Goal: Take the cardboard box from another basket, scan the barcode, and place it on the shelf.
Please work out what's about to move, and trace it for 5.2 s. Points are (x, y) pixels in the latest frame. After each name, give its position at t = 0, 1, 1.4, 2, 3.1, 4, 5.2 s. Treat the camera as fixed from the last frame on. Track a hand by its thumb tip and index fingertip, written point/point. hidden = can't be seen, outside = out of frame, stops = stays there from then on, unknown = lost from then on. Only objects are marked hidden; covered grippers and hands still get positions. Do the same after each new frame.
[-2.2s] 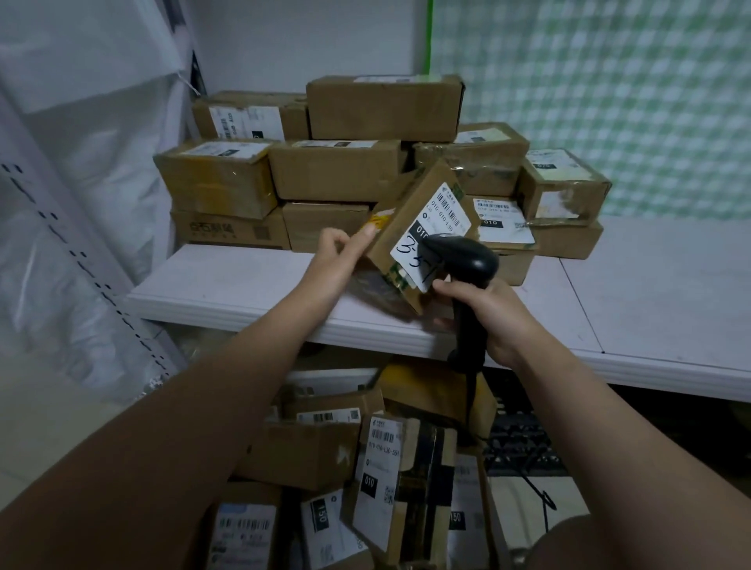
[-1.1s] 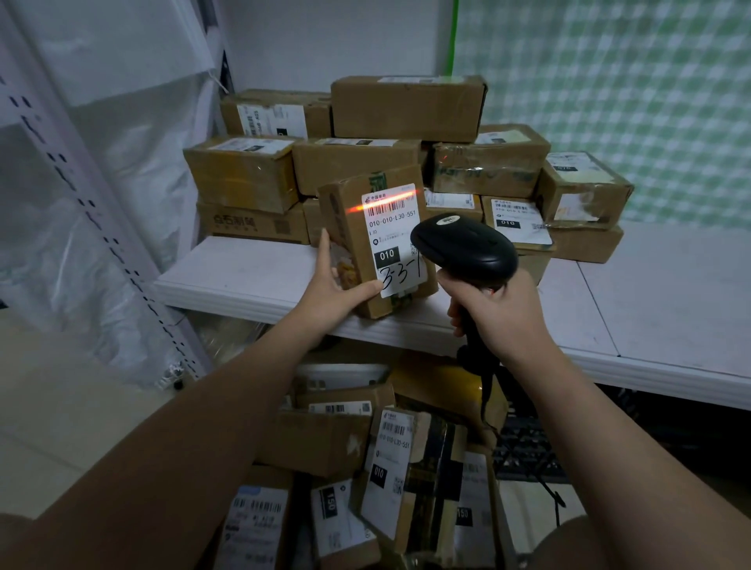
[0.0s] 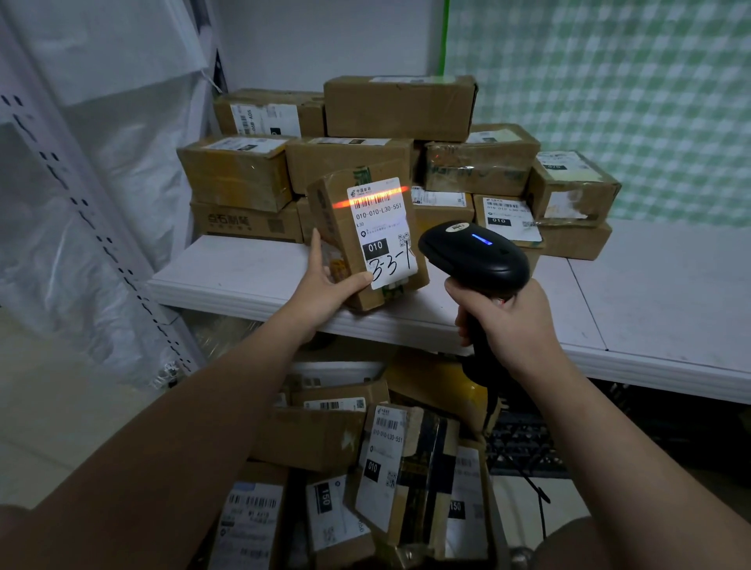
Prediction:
black handheld barcode scanner: (479, 282) (682, 129) (661, 143) (640, 135) (470, 445) (471, 460) (482, 211)
green-taped cardboard box marked 3-3-1: (368, 235) (540, 139) (555, 170) (551, 153) (578, 135) stops
black-taped cardboard box: (406, 476) hidden hidden hidden (404, 492) (395, 530) (365, 251)
left hand: (372, 278)/(318, 227) (541, 97)/(530, 116) (510, 146)/(511, 123) (498, 175)/(496, 150) (431, 456)/(401, 393) (422, 456)/(382, 429) (354, 260)/(302, 206)
right hand: (446, 285)/(451, 293) (637, 106)/(628, 116) (637, 100)/(636, 130) (597, 120)/(605, 126) (438, 445)/(440, 437) (422, 475)/(433, 445) (452, 224)/(470, 232)

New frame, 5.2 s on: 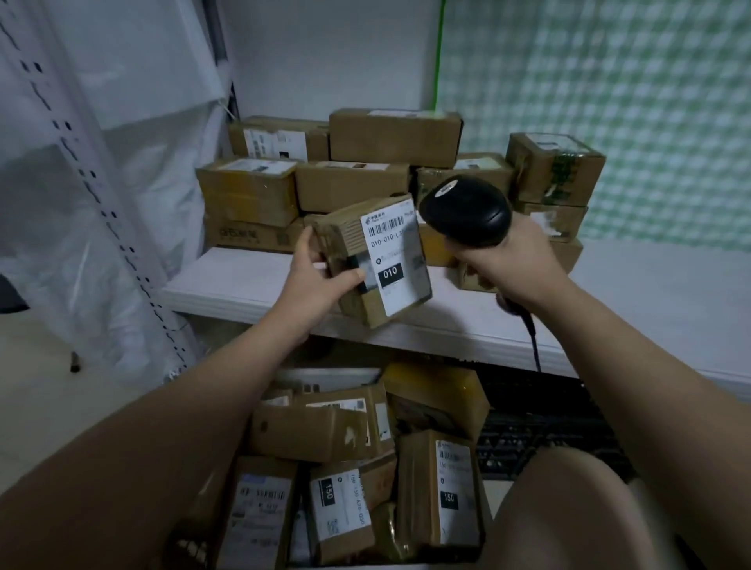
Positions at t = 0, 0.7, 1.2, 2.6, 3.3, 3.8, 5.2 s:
black handheld barcode scanner: (472, 229) (451, 284) (458, 288) (350, 245) (309, 258) (316, 271) (452, 318)
black-taped cardboard box: (373, 261) (355, 263) (364, 265) (256, 262) (196, 248) (201, 244) (200, 250)
cardboard box with 15H label: (307, 431) (307, 431) (307, 431) (307, 431) (307, 431) (307, 431) (373, 308)
left hand: (362, 269)/(316, 223) (343, 270)/(315, 225) (360, 274)/(329, 227) (217, 240)/(222, 243) (218, 270)/(220, 239) (230, 265)/(236, 238) (354, 356)/(369, 307)
right hand: (447, 239)/(462, 246) (427, 292)/(428, 296) (434, 297)/(437, 304) (325, 253)/(328, 247) (288, 269)/(293, 264) (294, 282)/(301, 275) (433, 296)/(427, 295)

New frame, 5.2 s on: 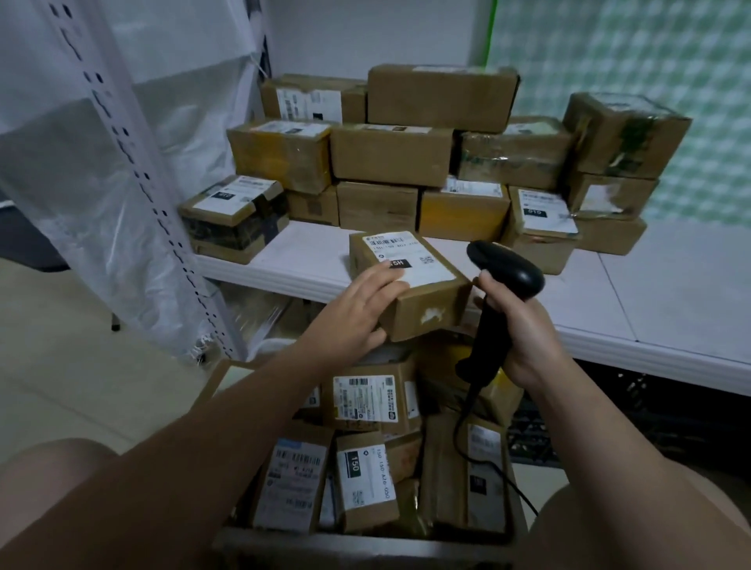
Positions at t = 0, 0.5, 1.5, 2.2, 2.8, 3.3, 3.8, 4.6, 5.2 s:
black handheld barcode scanner: (500, 296) (465, 297) (470, 289) (445, 285) (411, 284) (395, 281) (385, 286) (356, 361) (378, 318)
cardboard box with 15H label: (408, 282) (388, 270) (378, 244) (351, 247) (303, 236) (296, 231) (285, 225) (279, 231) (279, 231)
cardboard box with pale yellow 010 label: (227, 382) (227, 382) (227, 382) (227, 382) (227, 382) (227, 382) (227, 382) (224, 418) (273, 332)
left hand: (387, 331)/(406, 280) (376, 277)/(371, 296) (377, 285)/(348, 257) (322, 246)/(332, 263) (352, 262)/(330, 226) (337, 248)/(313, 224) (294, 251)/(283, 237) (270, 416)/(229, 383) (310, 376)/(280, 297)
right hand: (480, 271)/(471, 270) (441, 279)/(440, 276) (437, 293)/(443, 294) (415, 283)/(417, 274) (382, 288)/(388, 283) (368, 288)/(373, 285) (361, 293)/(365, 286) (331, 375)/(335, 367) (354, 327)/(357, 326)

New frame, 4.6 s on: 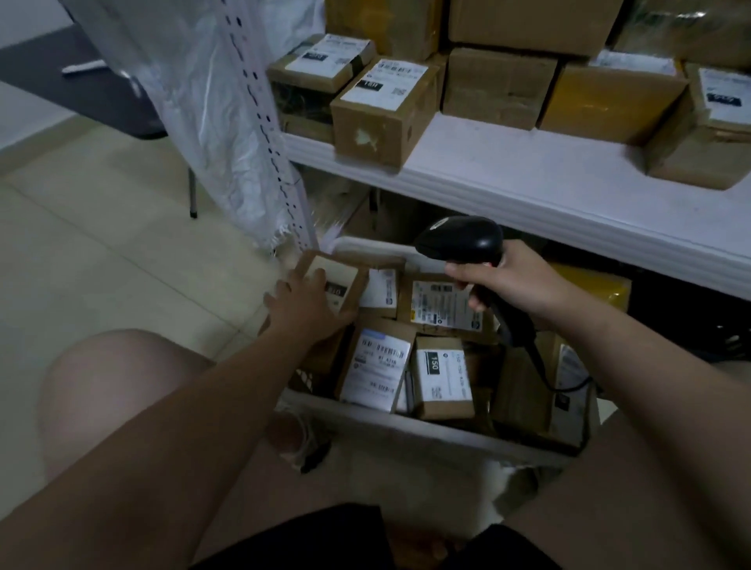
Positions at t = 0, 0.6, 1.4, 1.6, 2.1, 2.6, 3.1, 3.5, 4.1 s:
black handheld barcode scanner: (474, 259) (515, 210) (671, 159) (665, 164) (683, 157) (678, 158) (680, 163) (688, 168) (702, 186)
cardboard box with pale yellow 010 label: (323, 300) (401, 212) (569, 146) (549, 152) (562, 82) (554, 96) (550, 94) (550, 95) (538, 103)
left hand: (359, 306)/(319, 270) (418, 268)/(392, 177) (550, 145)/(537, 93) (523, 148)/(440, 172) (547, 92)/(503, 0) (541, 96)/outside (537, 94)/outside (538, 95)/outside (521, 170)/(470, 107)
right hand: (445, 269)/(446, 262) (485, 217)/(485, 217) (633, 155)/(641, 143) (628, 156)/(635, 143) (632, 165)/(640, 158) (631, 159)/(635, 171) (635, 166)/(638, 173) (642, 168)/(644, 178) (651, 189)/(656, 191)

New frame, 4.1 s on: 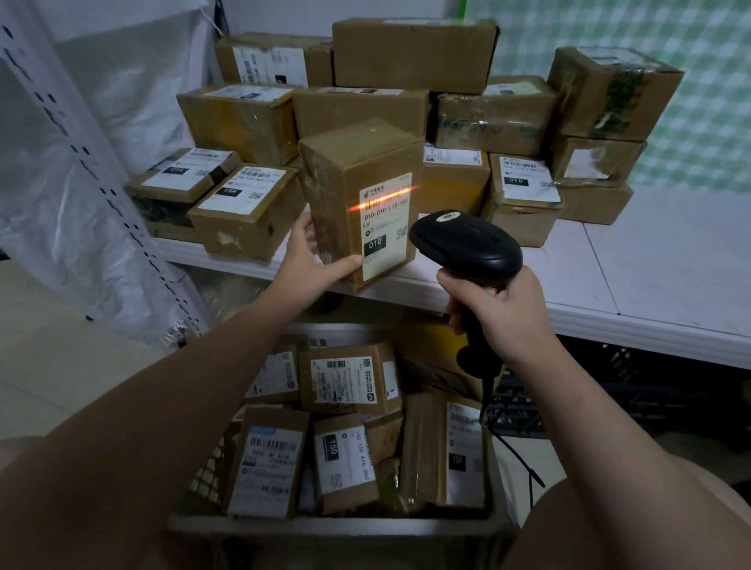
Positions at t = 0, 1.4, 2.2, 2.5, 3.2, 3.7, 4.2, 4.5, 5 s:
black handheld barcode scanner: (472, 268) (490, 280) (657, 72) outside outside outside (545, 212) (461, 359) (439, 372)
cardboard box with pale yellow 010 label: (363, 203) (371, 207) (526, 55) outside (565, 1) (545, 39) (542, 56) stops
left hand: (361, 258)/(313, 209) (376, 252)/(330, 221) (477, 59)/(453, 80) outside outside (521, 43)/outside (451, 194)/(445, 153) (376, 352)/(374, 323) (386, 377)/(374, 330)
right hand: (439, 274)/(443, 275) (456, 289)/(456, 293) (591, 72)/(606, 50) outside outside outside (498, 217)/(504, 226) (432, 368)/(438, 368) (417, 377)/(419, 377)

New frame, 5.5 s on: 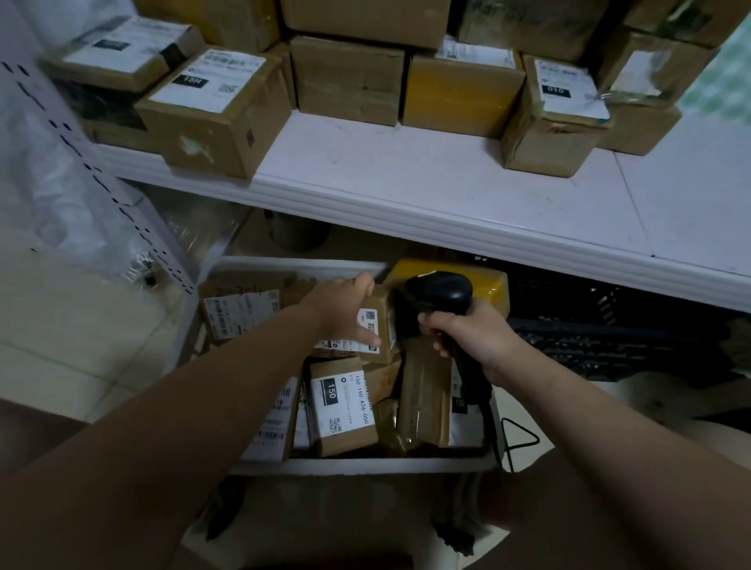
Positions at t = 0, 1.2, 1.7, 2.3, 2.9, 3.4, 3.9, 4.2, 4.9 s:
black handheld barcode scanner: (446, 313) (464, 213) (477, 196) (559, 143) (538, 149) (543, 160) (526, 160) (492, 125) outside
flat cardboard box with yellow-cornered white label: (350, 326) (303, 126) (362, 156) (413, 93) (389, 102) (388, 99) (389, 105) (326, 63) outside
left hand: (382, 340)/(373, 296) (249, 190)/(217, 164) (345, 232)/(285, 140) (395, 139)/(352, 113) (392, 166)/(361, 141) (391, 157)/(359, 137) (390, 164)/(364, 146) (328, 120)/(313, 120) outside
right hand: (421, 318)/(423, 320) (417, 202)/(420, 188) (436, 181)/(443, 181) (522, 149)/(528, 163) (498, 152)/(496, 176) (504, 167)/(501, 179) (488, 169)/(491, 188) (455, 137)/(465, 141) outside

